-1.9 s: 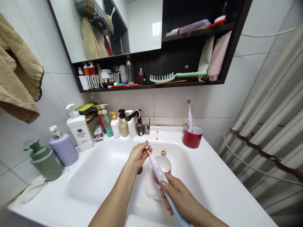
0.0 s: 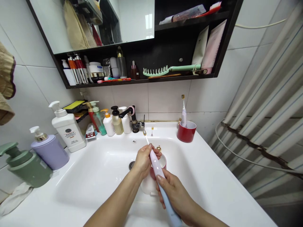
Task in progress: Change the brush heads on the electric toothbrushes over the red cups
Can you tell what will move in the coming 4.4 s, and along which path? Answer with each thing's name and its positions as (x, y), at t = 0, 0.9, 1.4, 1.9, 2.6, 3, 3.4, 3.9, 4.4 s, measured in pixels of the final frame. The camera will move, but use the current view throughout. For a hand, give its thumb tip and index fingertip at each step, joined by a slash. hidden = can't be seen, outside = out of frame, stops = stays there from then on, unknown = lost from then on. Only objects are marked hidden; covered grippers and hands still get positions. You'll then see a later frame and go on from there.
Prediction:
pink and blue electric toothbrush handle: (163, 185) (165, 168) (160, 145) (162, 135) (164, 116) stops
red cup with gold ornament: (160, 165) (160, 165) (159, 173) (164, 152) (167, 130) stops
white brush head with gray tip: (146, 137) (162, 124) (164, 113) (164, 114) (166, 99) (170, 100) stops
left hand: (153, 144)/(154, 148) (162, 164)/(165, 171) (155, 167)/(156, 160) (161, 152)/(162, 151) (165, 128)/(167, 126) (167, 131)/(167, 125) (196, 130)/(173, 103) (186, 110)/(196, 127) (179, 116)/(180, 129)
right hand: (158, 174)/(155, 178) (165, 163)/(160, 163) (160, 141)/(159, 137) (162, 134)/(161, 137) (164, 117)/(165, 116) (174, 116)/(174, 113) (220, 120)/(219, 93) (229, 109)/(214, 128) (192, 114)/(188, 127)

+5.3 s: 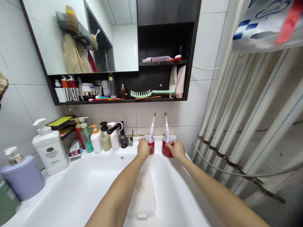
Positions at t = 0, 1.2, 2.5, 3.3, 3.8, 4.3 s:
Hello Kitty electric toothbrush handle: (167, 134) (129, 173) (139, 193) (145, 195) (143, 181) (145, 180)
red cup with gold ornament: (168, 148) (141, 189) (145, 183) stops
white brush head with yellow tip: (166, 118) (118, 140) (123, 153) (124, 148) (135, 144) (135, 145)
left hand: (150, 147)/(150, 145) (124, 150)/(126, 150) (128, 158)/(129, 161) (130, 150)/(132, 153) (136, 145)/(134, 144) (142, 148)/(141, 146)
right hand: (167, 144)/(169, 147) (139, 193)/(140, 196) (135, 189)/(135, 194) (142, 190)/(141, 195) (141, 187)/(139, 188) (143, 184)/(140, 186)

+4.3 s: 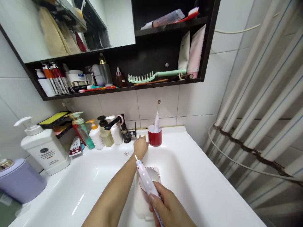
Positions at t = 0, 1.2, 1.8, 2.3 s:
Hello Kitty electric toothbrush handle: (151, 189) (148, 217) (148, 213) (150, 221)
white brush head with yellow tip: (145, 137) (128, 151) (131, 153) (131, 153)
left hand: (146, 143)/(145, 141) (136, 159)/(135, 162) (138, 160)/(140, 167) (138, 160)/(140, 166)
right hand: (148, 195)/(145, 195) (144, 204)/(143, 212) (145, 203)/(144, 207) (147, 201)/(146, 214)

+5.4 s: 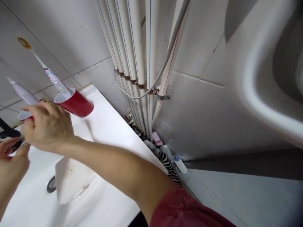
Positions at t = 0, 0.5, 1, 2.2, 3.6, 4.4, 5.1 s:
pink and blue electric toothbrush handle: (26, 96) (26, 96) (26, 96) (26, 96) outside outside outside
red cup with gold ornament: (29, 116) (29, 116) (29, 116) (43, 121) (57, 172) stops
white brush head with gray tip: outside outside outside outside outside outside (26, 140)
white brush head with yellow tip: hidden hidden (11, 149) (30, 137) (34, 137) stops
right hand: (28, 120)/(22, 109) (40, 151)/(40, 144) (44, 155)/(42, 152) (25, 124)/(31, 117) outside outside outside

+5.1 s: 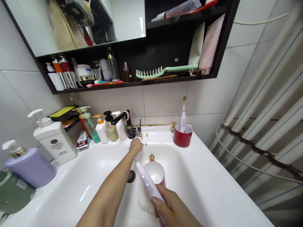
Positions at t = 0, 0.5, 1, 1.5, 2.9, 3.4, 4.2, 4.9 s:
pink and blue electric toothbrush handle: (151, 189) (151, 191) (154, 189) (162, 190) (148, 208) (147, 210) (147, 209) (151, 217)
white brush head with yellow tip: (146, 138) (146, 138) (148, 138) hidden (128, 151) (127, 154) (129, 151) (134, 148)
left hand: (142, 145)/(142, 145) (141, 141)/(141, 139) (146, 142)/(147, 143) (144, 155)/(142, 152) (133, 155)/(132, 159) (131, 154)/(131, 158) (134, 157)/(139, 165) (140, 155)/(143, 163)
right hand: (151, 198)/(151, 204) (152, 202)/(149, 202) (153, 195)/(150, 196) (160, 187)/(156, 190) (145, 205)/(147, 214) (146, 205)/(146, 217) (145, 205)/(146, 214) (148, 198)/(144, 208)

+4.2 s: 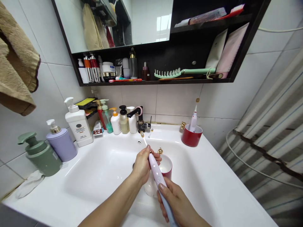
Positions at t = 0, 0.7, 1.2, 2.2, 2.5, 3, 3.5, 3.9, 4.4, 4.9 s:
pink and blue electric toothbrush handle: (160, 185) (164, 189) (167, 154) (171, 118) (168, 117) stops
Hello Kitty electric toothbrush handle: (194, 122) (194, 122) (194, 122) (194, 122) (194, 122) (194, 122) (194, 122) (201, 126) (173, 160) (161, 156)
red cup with gold ornament: (165, 168) (165, 168) (165, 175) (172, 132) stops
red cup with gold ornament: (192, 136) (192, 136) (192, 136) (192, 136) (192, 136) (192, 136) (192, 136) (196, 141) (167, 178) (159, 178)
white brush head with yellow tip: (197, 105) (197, 105) (197, 105) (197, 105) (197, 105) (197, 105) (197, 105) (205, 107) (180, 135) (165, 134)
white brush head with yellow tip: (144, 139) (150, 136) (168, 120) (171, 103) (167, 102) stops
left hand: (149, 145)/(152, 152) (156, 142)/(158, 150) (162, 179)/(164, 177) (172, 133)/(173, 129) (167, 123)/(165, 114) (192, 125)/(172, 106) (172, 120)/(184, 140) (168, 146)/(171, 157) (168, 163)/(166, 152) (162, 158)/(162, 155)
right hand: (159, 181)/(158, 189) (162, 176)/(158, 184) (166, 146)/(164, 143) (169, 118)/(168, 117) (178, 117)/(180, 111) (193, 124)/(200, 106) unknown

